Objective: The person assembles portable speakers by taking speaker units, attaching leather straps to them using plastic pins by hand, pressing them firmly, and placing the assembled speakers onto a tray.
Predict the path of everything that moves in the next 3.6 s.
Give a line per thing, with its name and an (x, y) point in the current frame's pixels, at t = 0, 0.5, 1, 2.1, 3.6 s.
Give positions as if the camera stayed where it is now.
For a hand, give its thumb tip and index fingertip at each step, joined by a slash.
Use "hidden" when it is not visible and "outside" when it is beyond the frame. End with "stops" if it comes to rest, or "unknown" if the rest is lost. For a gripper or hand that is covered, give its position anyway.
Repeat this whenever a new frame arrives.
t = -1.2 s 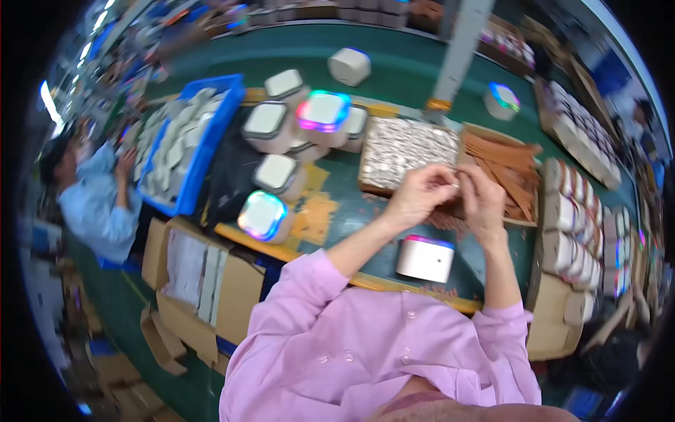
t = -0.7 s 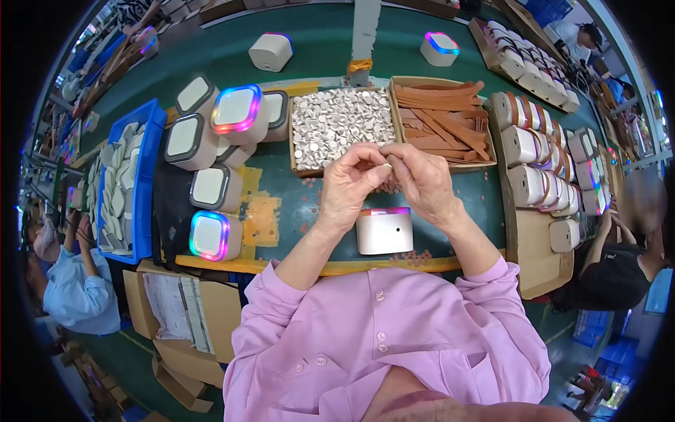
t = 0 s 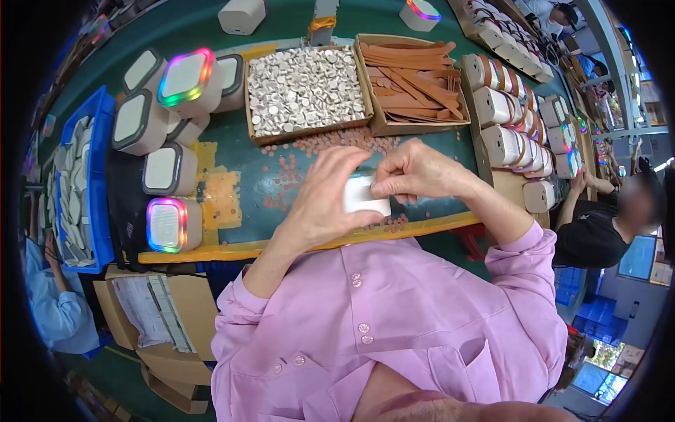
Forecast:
white speaker with LED ring: (365, 196) (382, 197) (374, 194) (374, 210) (367, 184)
left hand: (375, 213)/(366, 160) (394, 219)/(394, 168) (382, 215)/(383, 169) (385, 212)/(377, 163) (353, 178)/(351, 163)
right hand: (372, 192)/(392, 198) (392, 192)/(408, 207) (377, 198)/(403, 204) (368, 236)/(342, 186) (362, 131)/(364, 132)

